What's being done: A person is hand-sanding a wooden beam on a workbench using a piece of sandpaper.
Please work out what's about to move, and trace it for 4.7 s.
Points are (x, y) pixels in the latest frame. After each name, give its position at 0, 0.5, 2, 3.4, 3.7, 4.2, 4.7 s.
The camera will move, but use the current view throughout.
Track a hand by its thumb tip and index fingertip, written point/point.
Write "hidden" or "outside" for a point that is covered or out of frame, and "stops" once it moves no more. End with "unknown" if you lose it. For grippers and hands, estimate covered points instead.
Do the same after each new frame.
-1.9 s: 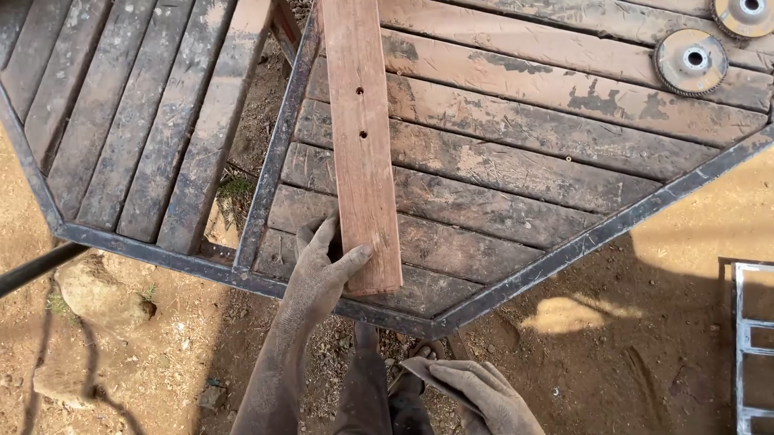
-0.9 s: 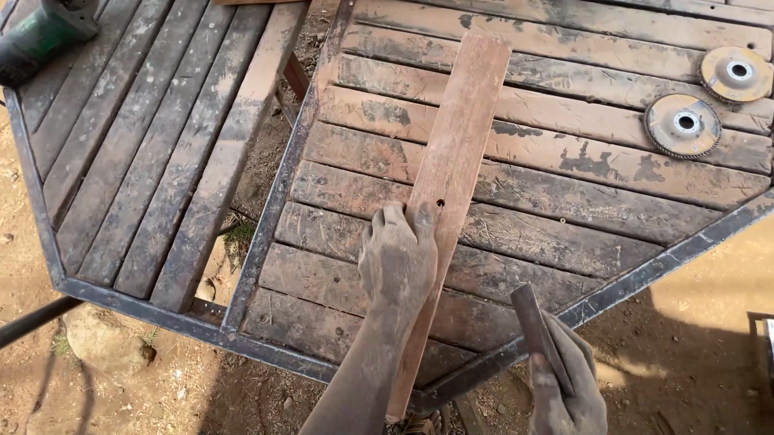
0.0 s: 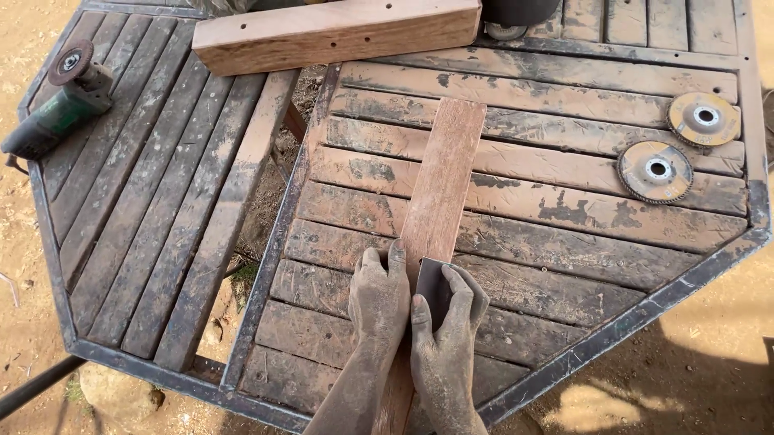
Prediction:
wooden beam with two central holes: (420, 263) (400, 230) (407, 191) (393, 194) (393, 193) (389, 178) (389, 178)
dark folded sandpaper piece: (443, 290) (406, 229) (404, 185) (394, 311) (402, 335) (399, 311) (385, 234)
left hand: (397, 245)/(392, 264) (381, 306)/(359, 282) (368, 237)/(367, 226) (387, 362)/(397, 326) (394, 382)/(395, 340) (394, 361)/(396, 315) (404, 283)/(384, 238)
right hand: (420, 300)/(445, 268) (393, 257)/(404, 217) (395, 178)/(397, 168) (409, 366)/(397, 327) (419, 394)/(398, 323) (399, 376)/(394, 309) (401, 278)/(373, 242)

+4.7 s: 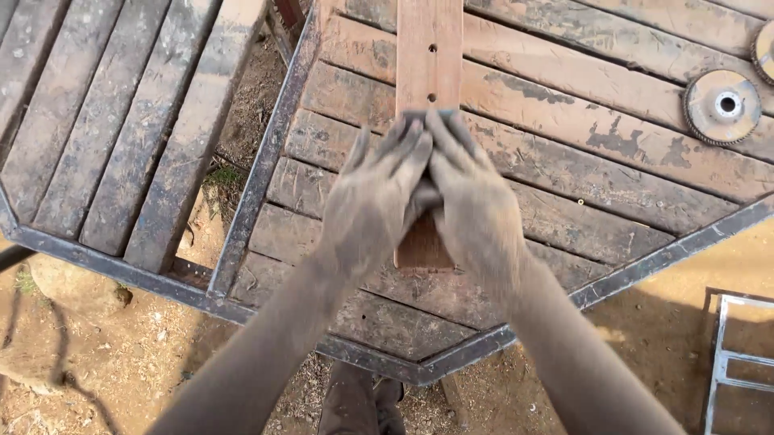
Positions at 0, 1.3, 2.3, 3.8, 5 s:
wooden beam with two central holes: (429, 73) (429, 73) (429, 73) (435, 47) (437, 43)
dark folded sandpaper piece: (428, 137) (438, 43) (425, 194) (432, 43) (457, 127)
left hand: (445, 198)/(425, 141) (444, 80)/(436, 41) (380, 213)/(372, 158) (384, 174)/(393, 138) (386, 167)/(394, 144)
right hand: (437, 193)/(411, 145) (443, 83)/(423, 43) (420, 244)/(423, 192) (412, 73)/(410, 31) (436, 150)/(437, 109)

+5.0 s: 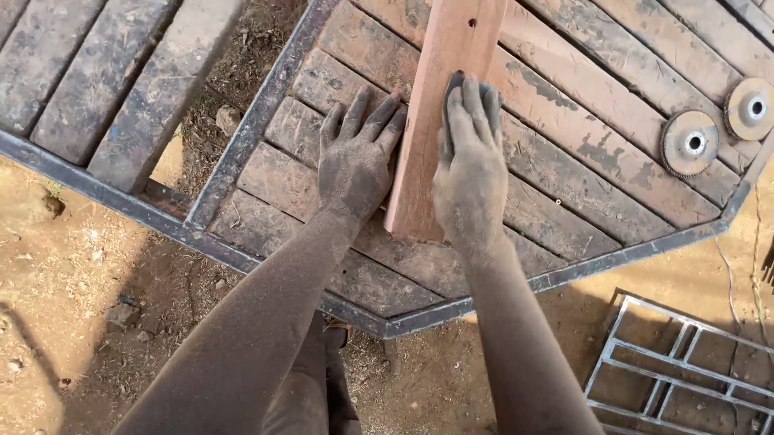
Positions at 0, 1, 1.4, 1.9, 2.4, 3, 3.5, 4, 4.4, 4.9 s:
wooden beam with two central holes: (467, 18) (465, 30) (462, 39) (462, 28) (461, 23) (466, 19) (472, 5) (467, 16) (463, 13) (457, 9)
dark folded sandpaper piece: (470, 111) (456, 155) (479, 44) outside outside outside outside outside outside outside
left hand: (390, 133)/(403, 111) (392, 126)/(404, 93) (405, 107)/(401, 72) (402, 82)/(400, 55) (398, 82)/(398, 48) (399, 74)/(395, 43) (429, 102)/(411, 60) (427, 115)/(410, 68) (423, 106)/(403, 65) (417, 102)/(398, 71)
right hand: (446, 129)/(456, 88) (437, 176)/(443, 138) (453, 70)/(462, 24) outside outside outside outside (474, 3)/outside outside outside

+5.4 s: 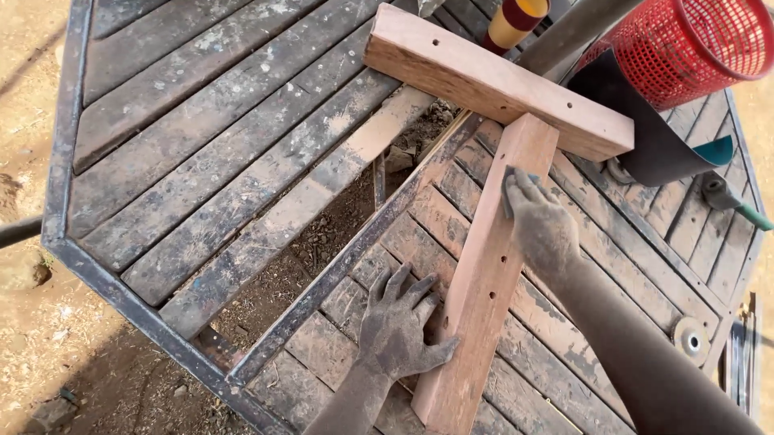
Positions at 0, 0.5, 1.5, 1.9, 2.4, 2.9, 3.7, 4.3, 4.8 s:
wooden beam with two central holes: (493, 274) (493, 278) (489, 274) (486, 283) (489, 286) (484, 284) (480, 276) (485, 281) (480, 283)
dark folded sandpaper piece: (519, 191) (513, 203) (487, 243) outside (456, 422) (473, 412) (495, 330) (550, 149) (524, 221)
left hand: (457, 335)/(440, 297) (457, 339)/(442, 298) (430, 310)/(431, 294) (429, 311)/(430, 301) (433, 317)/(433, 305) (430, 318)/(431, 304) (443, 263)/(460, 239) stops
right hand: (523, 215)/(507, 174) (514, 230)/(505, 185) (472, 256)/(473, 235) outside outside/(446, 406) (452, 431)/(464, 397) (482, 349)/(493, 316) (542, 166)/(545, 143) (509, 228)/(521, 204)

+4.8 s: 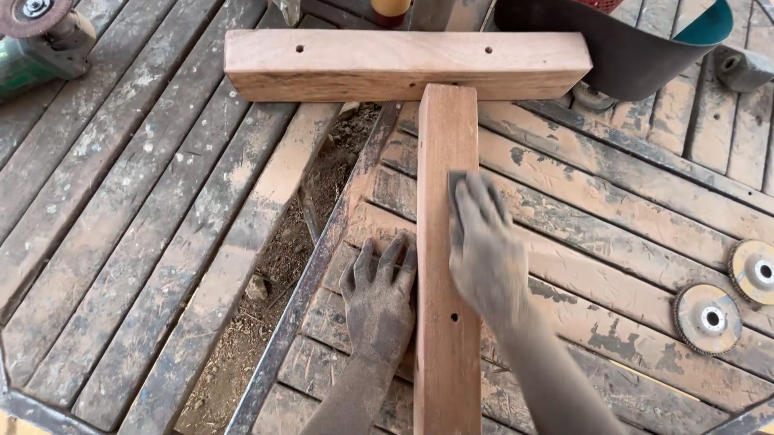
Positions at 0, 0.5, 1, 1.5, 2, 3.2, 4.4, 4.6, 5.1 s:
wooden beam with two central holes: (449, 290) (458, 288) (454, 283) (456, 273) (454, 286) stops
dark folded sandpaper piece: (470, 203) (466, 366) (460, 233) (457, 315) outside (468, 299) (443, 166) (437, 97) (437, 99)
left hand: (399, 277)/(411, 244) (400, 277)/(415, 248) (404, 282)/(412, 253) (407, 280)/(414, 257) (417, 342)/(413, 309) (412, 345)/(407, 312) (407, 315)/(385, 276) stops
right hand: (455, 218)/(462, 184) (448, 407)/(446, 363) (443, 253)/(451, 216) (437, 335)/(443, 298) outside/(456, 423) (445, 316)/(451, 287) (430, 183)/(427, 152) (422, 114)/(422, 80) (423, 131)/(419, 84)

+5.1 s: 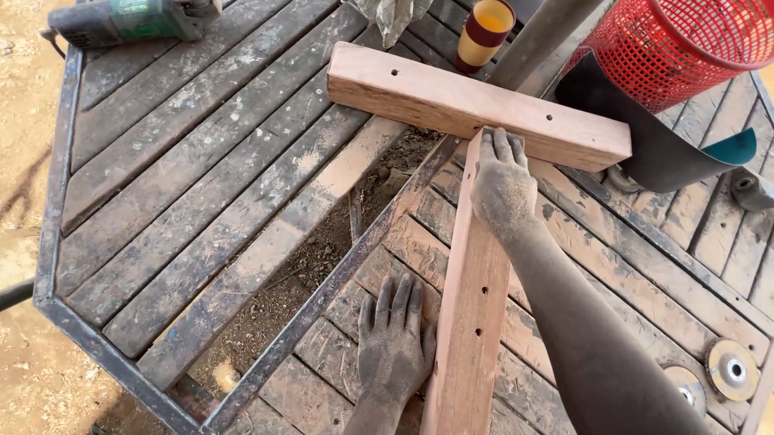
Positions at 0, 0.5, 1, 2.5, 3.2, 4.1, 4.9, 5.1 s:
wooden beam with two central holes: (475, 308) (476, 309) (479, 313) (472, 313) (471, 311) (468, 349) (472, 336) (469, 316)
dark folded sandpaper piece: (501, 147) (502, 156) (513, 150) outside (497, 293) (505, 282) (509, 232) (500, 214)
left hand: (431, 323)/(419, 283) (429, 324)/(418, 283) (442, 329)/(420, 290) (429, 337)/(425, 315) (430, 327)/(427, 304) (431, 316)/(427, 298) (431, 310)/(431, 292) (427, 315)/(425, 296)
right hand: (481, 170)/(489, 131) (488, 173)/(486, 141) (501, 163)/(499, 140) outside/(515, 418) (484, 273)/(513, 254) (498, 261)/(516, 257) (504, 210)/(517, 209) (498, 189)/(512, 186)

